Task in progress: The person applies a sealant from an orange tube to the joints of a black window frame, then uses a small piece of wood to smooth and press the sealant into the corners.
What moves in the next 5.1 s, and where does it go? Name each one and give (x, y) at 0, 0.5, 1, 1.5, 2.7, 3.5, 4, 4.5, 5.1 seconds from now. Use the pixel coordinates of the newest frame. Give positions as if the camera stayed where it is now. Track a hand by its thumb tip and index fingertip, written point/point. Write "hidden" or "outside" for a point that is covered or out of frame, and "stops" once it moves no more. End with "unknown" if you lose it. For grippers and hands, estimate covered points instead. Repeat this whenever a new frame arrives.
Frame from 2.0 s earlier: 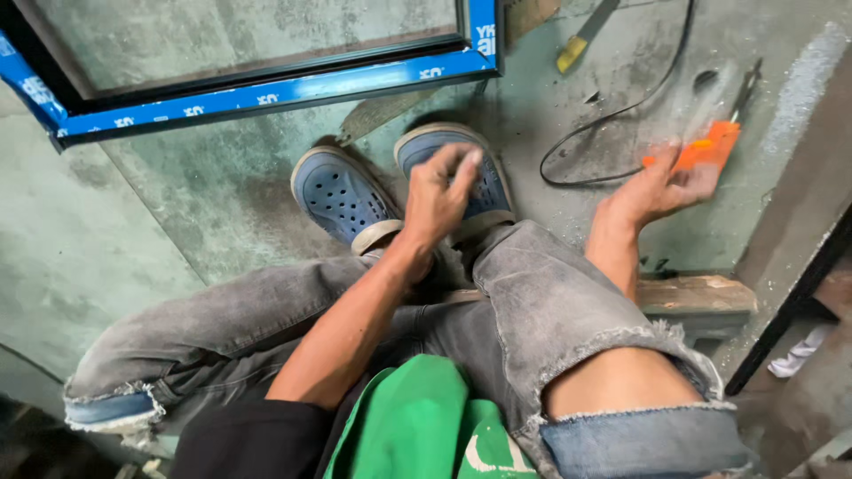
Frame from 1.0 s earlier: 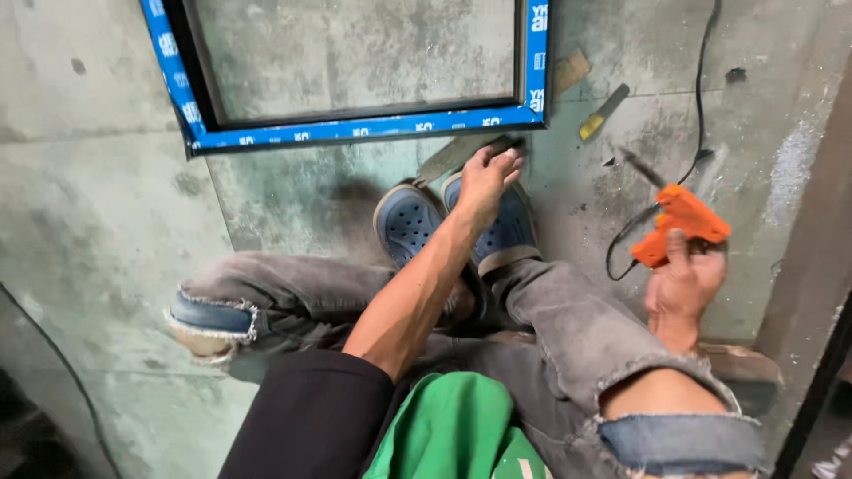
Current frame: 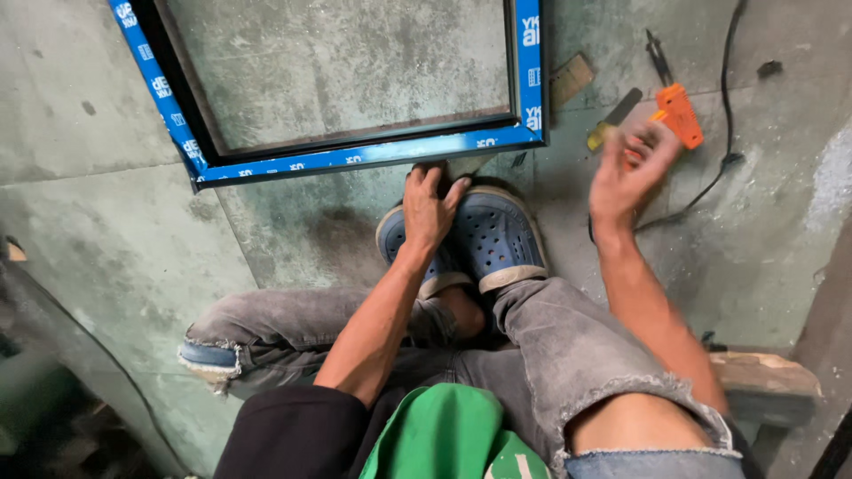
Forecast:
orange soldering gun: (675, 120) (666, 124) (666, 124) (670, 119) (609, 212) (598, 209) (598, 206) (598, 201) (592, 206)
black window frame with blue tape: (346, 60) (337, 56) stops
wooden plank: (506, 133) (486, 109) (462, 101) (440, 90) stops
left hand: (471, 187)/(447, 175) (459, 174)/(447, 184) (434, 177)/(410, 176) (452, 186)/(423, 176) (532, 149)/(511, 154) (532, 157)/(511, 158) (529, 158)/(513, 162) (534, 156)/(513, 157) (538, 153)/(515, 157)
right hand: (614, 137)/(653, 131) (528, 124)/(546, 124) (512, 139)/(527, 137) (640, 136)/(708, 144) (598, 228)/(606, 216) (590, 224)/(596, 215) (588, 219)/(594, 213) (589, 216)/(596, 208) (580, 218)/(586, 211)

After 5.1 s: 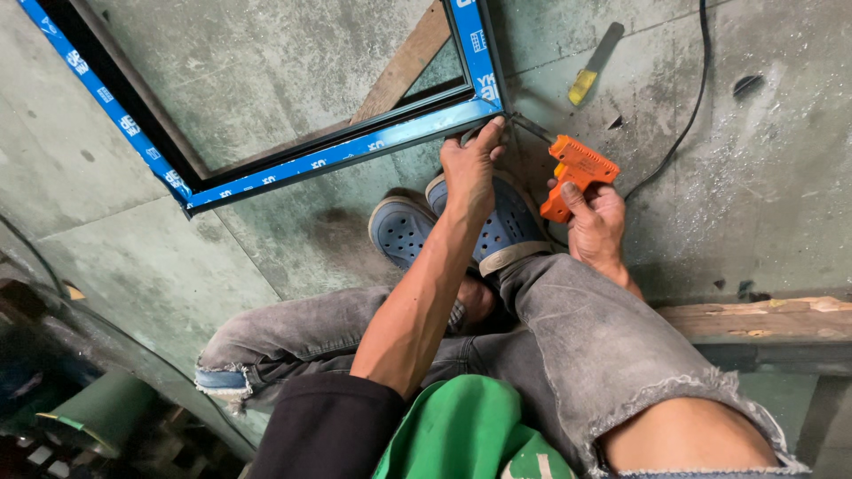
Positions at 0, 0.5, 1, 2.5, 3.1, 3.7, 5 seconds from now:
left hand: (505, 125)/(486, 131) (505, 124)/(483, 130) (506, 125)/(483, 129) (504, 88)/(502, 103) (502, 98)/(506, 103) (534, 88)/(543, 67) (505, 121)/(467, 139)

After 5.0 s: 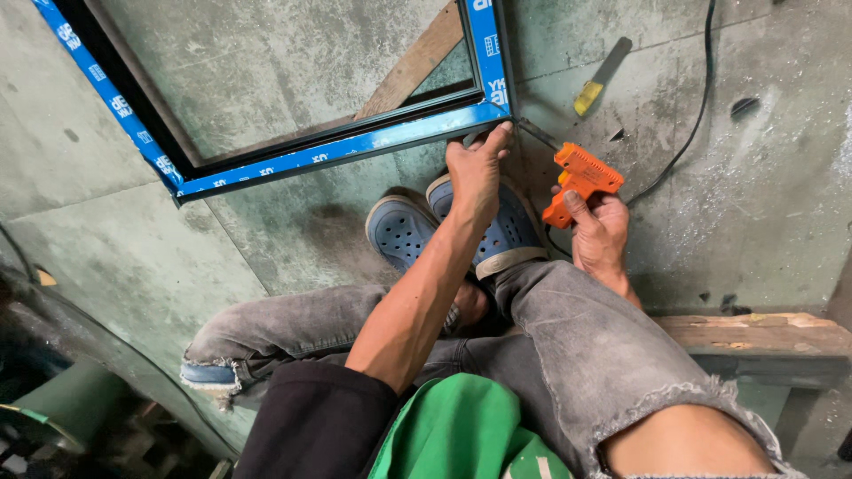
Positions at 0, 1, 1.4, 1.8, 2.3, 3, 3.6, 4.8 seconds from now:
orange soldering gun: (583, 177) (585, 177) (587, 177) (626, 169) (655, 64) stops
left hand: (516, 125)/(474, 140) (515, 128)/(479, 149) (515, 130)/(482, 149) (514, 127)/(472, 150) (510, 133)/(509, 136) (509, 132)/(489, 135) (509, 131)/(486, 140) (514, 191)/(511, 172)
right hand: (567, 195)/(576, 181) (566, 197)/(575, 183) (568, 194)/(577, 182) (613, 184)/(622, 176) (552, 103)/(547, 96) (519, 111)/(520, 113) (524, 117)/(527, 122) (538, 115)/(531, 123)

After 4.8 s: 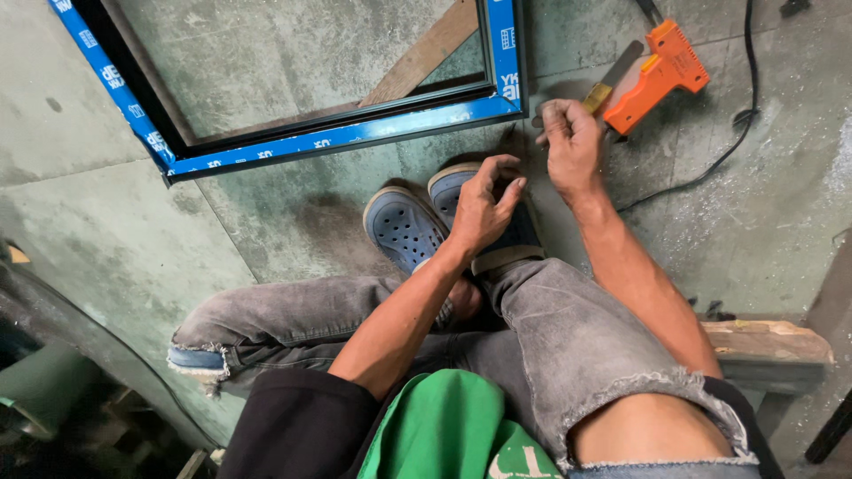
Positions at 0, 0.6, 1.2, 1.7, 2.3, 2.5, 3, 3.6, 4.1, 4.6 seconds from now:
orange soldering gun: (666, 69) (666, 69) (683, 65) (566, 165) (543, 165) stops
left hand: (521, 187)/(518, 169) (535, 127)/(527, 130) (527, 139)/(527, 134) (502, 199)/(506, 190) stops
right hand: (550, 113)/(542, 120) (615, 114)/(639, 111) (657, 93)/(697, 93) (561, 191)/(586, 179) (542, 198)/(562, 179) (541, 198)/(559, 178) stops

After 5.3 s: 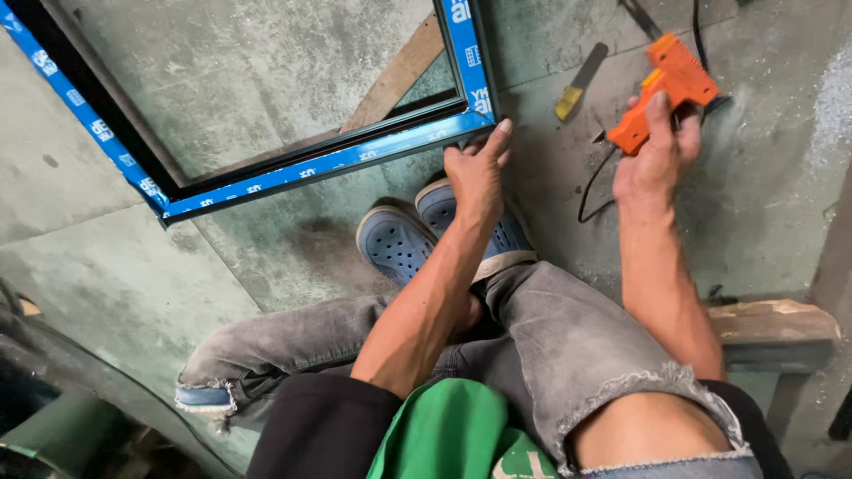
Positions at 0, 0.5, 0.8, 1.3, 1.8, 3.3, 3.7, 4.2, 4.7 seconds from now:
orange soldering gun: (671, 84) (814, 52) outside hidden hidden outside stops
left hand: (514, 126)/(472, 148) (511, 139)/(512, 142) (524, 223)/(522, 229) (599, 347)/(632, 347) outside (282, 341)/(305, 314) (386, 252)/(402, 241) (377, 244)/(397, 240) (374, 244)/(393, 239)
right hand: (661, 97)/(672, 93) (807, 75)/(807, 55) outside outside/(825, 142) (496, 134)/(502, 144) (551, 115)/(543, 108) (498, 127)/(507, 126) (496, 133)/(496, 134) (499, 121)/(520, 124)

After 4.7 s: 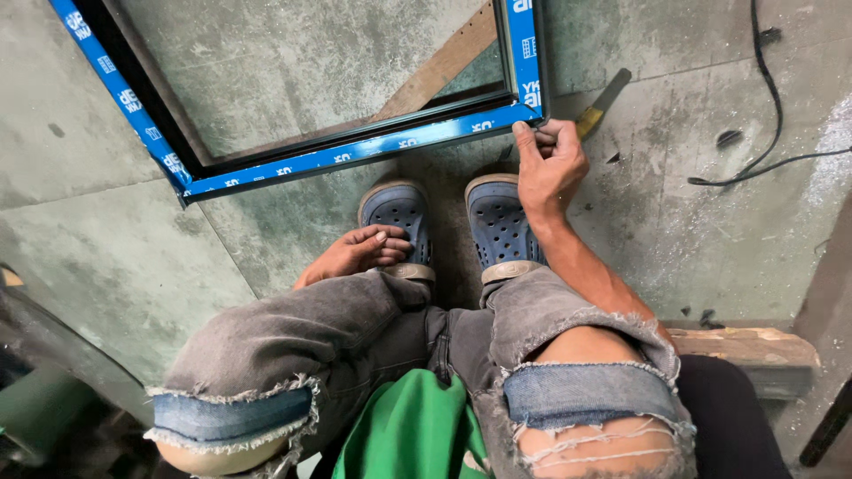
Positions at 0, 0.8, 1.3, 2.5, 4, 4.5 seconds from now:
black window frame with blue tape: (309, 60) (317, 77) outside outside outside (394, 18)
left hand: (386, 240)/(404, 236) (368, 226)/(375, 216) (146, 145)/(114, 150) (148, 161)/(176, 180) (358, 121)/(365, 124) (351, 133)/(352, 140)
right hand: (523, 131)/(541, 136) (545, 118)/(563, 114) (542, 128)/(578, 96) outside (463, 159)/(466, 155) (460, 121)/(489, 95)

